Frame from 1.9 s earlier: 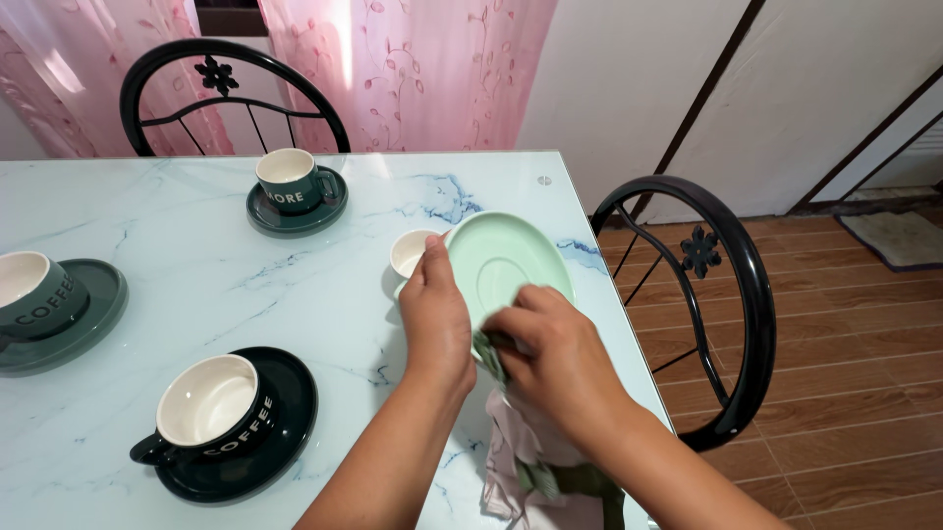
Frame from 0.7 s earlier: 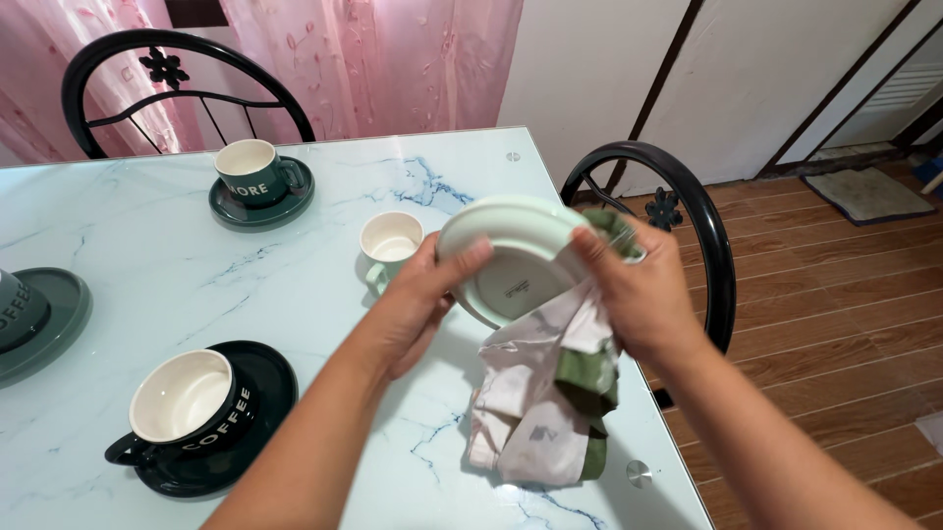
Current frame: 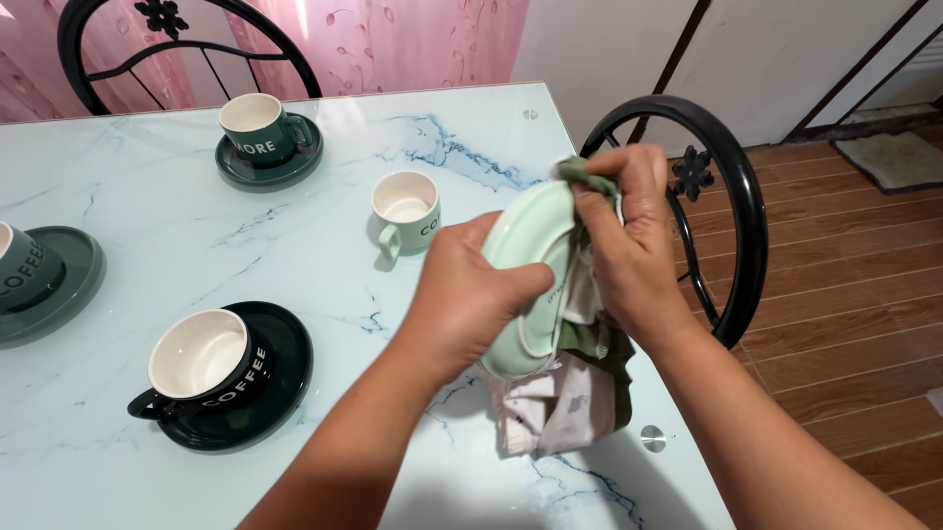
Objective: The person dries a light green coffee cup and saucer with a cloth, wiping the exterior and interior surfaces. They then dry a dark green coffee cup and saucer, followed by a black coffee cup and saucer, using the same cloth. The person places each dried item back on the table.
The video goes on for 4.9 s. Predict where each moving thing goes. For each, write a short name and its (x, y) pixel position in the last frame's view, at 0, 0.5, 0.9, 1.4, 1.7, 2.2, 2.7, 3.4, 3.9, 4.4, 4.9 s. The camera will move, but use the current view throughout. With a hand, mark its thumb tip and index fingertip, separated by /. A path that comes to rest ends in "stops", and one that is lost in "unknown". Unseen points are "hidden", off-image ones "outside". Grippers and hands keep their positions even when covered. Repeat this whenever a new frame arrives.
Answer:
light green saucer: (530, 277) (529, 252) (525, 254) (513, 255) (538, 258) (542, 249) (544, 266) (539, 258) (544, 233) (525, 246) (555, 226)
white and green cloth: (572, 361) (570, 338) (567, 329) (565, 330) (580, 327) (597, 326) (600, 325) (593, 321) (600, 324) (581, 319) (587, 319)
left hand: (538, 276)/(548, 242) (538, 285)/(546, 254) (538, 290)/(545, 264) (533, 288)/(539, 270) (542, 285)/(556, 253) (543, 259)/(556, 221) (550, 280)/(565, 250) (553, 262)/(567, 229) (531, 249)/(546, 210) (550, 278)/(556, 264) (550, 253)/(565, 220)
right hand: (575, 189)/(572, 183) (574, 204)/(558, 187) (568, 222)/(542, 209) (558, 230)/(535, 215) (601, 204)/(584, 189) (618, 173)/(596, 166) (604, 200)/(578, 200) (608, 181)/(581, 181) (631, 166)/(605, 170) (558, 230)/(549, 221) (632, 177)/(604, 171)

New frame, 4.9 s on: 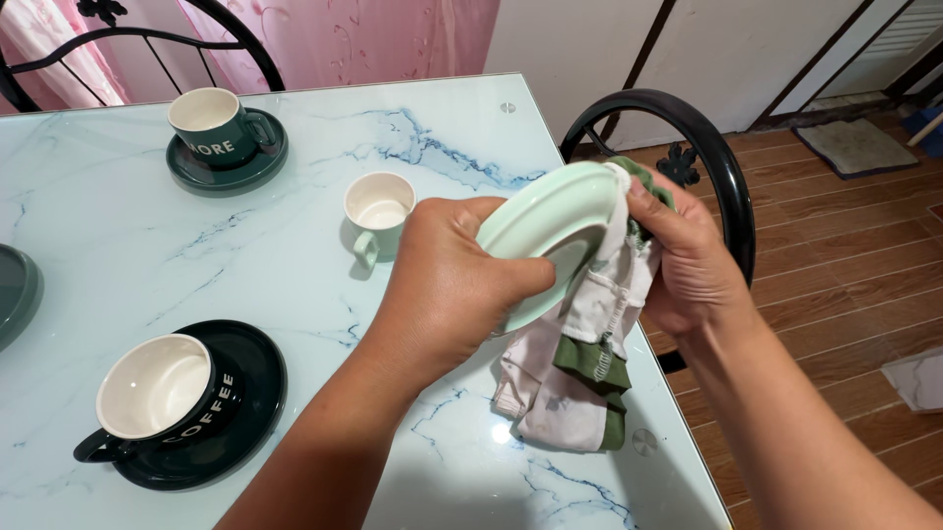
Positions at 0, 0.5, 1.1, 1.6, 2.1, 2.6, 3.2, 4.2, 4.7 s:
light green saucer: (548, 241) (557, 208) (511, 270) (555, 258) (557, 205) (517, 300) (527, 243) (505, 246) (516, 224)
white and green cloth: (582, 336) (587, 335) (577, 350) (583, 347) (588, 348) (589, 352) (583, 356) (546, 373) (540, 365)
left hand: (544, 274)/(559, 233) (552, 239)/(555, 199) (540, 298)/(538, 275) (565, 277)/(571, 249) (569, 217)/(565, 186) (552, 243)/(557, 284) (444, 177)/(494, 183) (464, 187)/(505, 196) (461, 182)/(499, 192)
right hand: (630, 182)/(599, 174) (634, 194)/(599, 181) (553, 242)/(535, 223) (629, 194)/(606, 185) (637, 189)/(599, 179) (582, 213)/(557, 203) (606, 192)/(589, 176) (527, 250)/(515, 214) (520, 280)/(508, 237)

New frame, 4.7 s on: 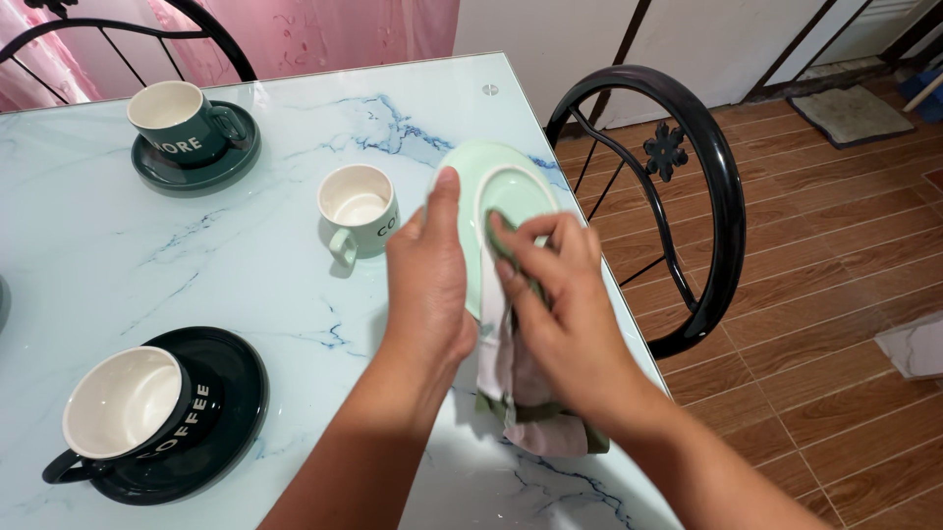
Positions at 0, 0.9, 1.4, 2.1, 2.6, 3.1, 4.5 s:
light green saucer: (501, 213) (533, 211) (518, 215) (519, 218) (520, 219) (482, 241) (482, 241)
white and green cloth: (523, 361) (508, 374) (508, 374) (508, 374) (508, 374) (508, 374) (471, 364)
left hand: (440, 172)/(482, 181) (564, 242)/(560, 220) (553, 268)/(565, 241) (530, 288)/(554, 249) (530, 290)/(553, 253) (466, 303)/(472, 279) (338, 224)/(347, 239)
right hand: (504, 272)/(492, 228) (600, 207)/(566, 244) (569, 223)/(556, 237) (565, 246)/(567, 259) (565, 248)/(582, 270) (481, 407)/(487, 310) (473, 328)/(464, 288)

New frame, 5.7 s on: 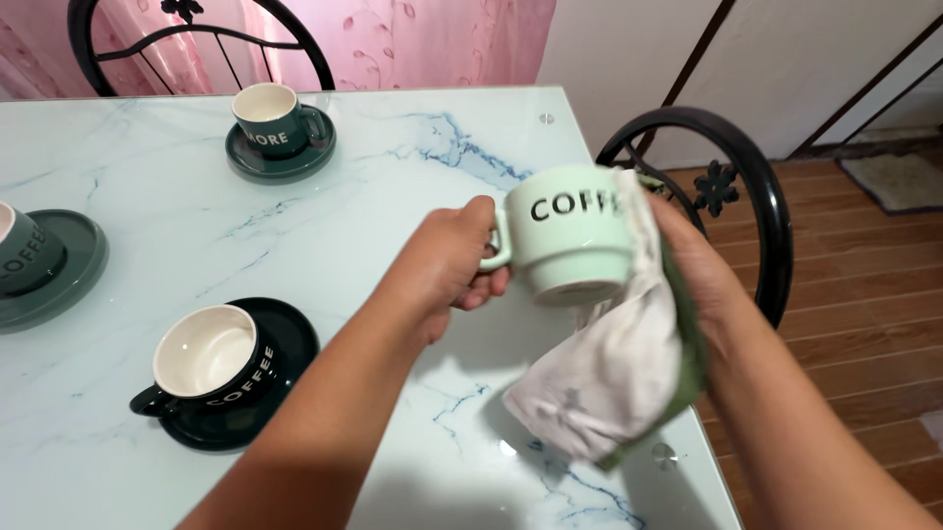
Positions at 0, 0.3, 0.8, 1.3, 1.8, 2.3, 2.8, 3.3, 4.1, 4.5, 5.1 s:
light green coffee cup: (570, 233) (570, 264) (576, 261) (529, 319) (504, 279) (476, 240) (489, 218) (545, 196) (513, 239) (456, 254) (459, 264)
white and green cloth: (619, 353) (625, 284) (601, 341) (620, 308) (540, 312) (505, 290) (507, 286) (516, 323) (550, 330) (541, 250) (574, 288)
left hand: (489, 212)/(506, 251) (520, 218)/(521, 265) (508, 235)/(522, 254) (502, 228)/(507, 253) (504, 202)/(517, 222) (475, 153)/(485, 176) (512, 126)/(504, 164) (587, 156)/(531, 160) (552, 135)/(523, 170) (492, 150)/(514, 174) (492, 158)/(501, 185)
right hand: (630, 193)/(587, 215) (585, 215)/(575, 223) (624, 205)/(601, 209) (613, 174)/(608, 168) (568, 246)/(590, 231) (554, 276)/(539, 264) (549, 302)/(553, 239) (566, 232)/(527, 257) (561, 293)/(523, 254) (552, 301)/(577, 193) (614, 297)/(596, 275)

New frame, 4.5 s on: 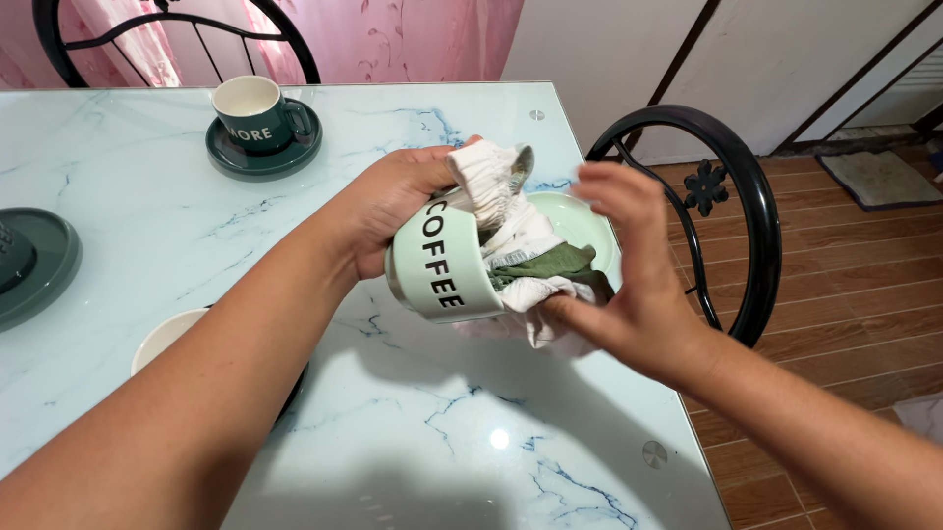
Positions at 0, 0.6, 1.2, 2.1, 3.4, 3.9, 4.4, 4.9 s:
light green coffee cup: (442, 258) (446, 267) (458, 297) (512, 244) (533, 243) (524, 234) (437, 132) (534, 170)
white and green cloth: (528, 258) (562, 293) (548, 294) (538, 336) (545, 325) (576, 295) (478, 369) (484, 390)
left hand: (479, 152)/(501, 177) (479, 160)/(488, 187) (496, 182)/(526, 231) (548, 136)/(520, 179) (571, 148)/(536, 184) (547, 230)/(506, 203) (355, 71)/(384, 109) (470, 122)/(488, 155)
right hand: (539, 306)/(564, 198) (601, 301)/(583, 278) (538, 351)/(511, 262) (542, 251)/(535, 216) (564, 244)/(554, 216) (563, 238)/(534, 242) (498, 317)/(489, 318) (573, 160)/(540, 182)

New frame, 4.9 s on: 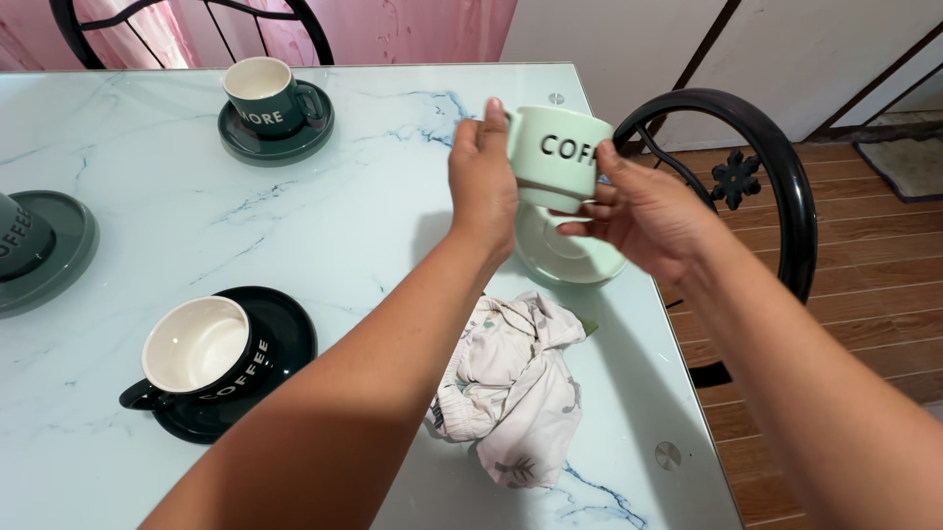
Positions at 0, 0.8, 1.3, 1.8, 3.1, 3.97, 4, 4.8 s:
light green coffee cup: (558, 156) (578, 201) (574, 209) (576, 212) (576, 212) (560, 217) stops
white and green cloth: (508, 383) (508, 383) (508, 383) (508, 383) (508, 383) (508, 383) (508, 383) (433, 404)
left hand: (491, 105)/(509, 140) (530, 195)/(527, 198) (527, 198)/(524, 201) (529, 217)/(522, 219) (544, 278)/(568, 259) (435, 226)/(467, 203) (417, 223)/(452, 198) (317, 350)/(273, 313)
right hand: (600, 145)/(564, 168) (612, 211)/(584, 187) (617, 219)/(588, 203) (620, 195)/(589, 201) (641, 174)/(604, 202) (609, 200)/(585, 204) (587, 226)/(562, 225) (426, 404)/(400, 351)

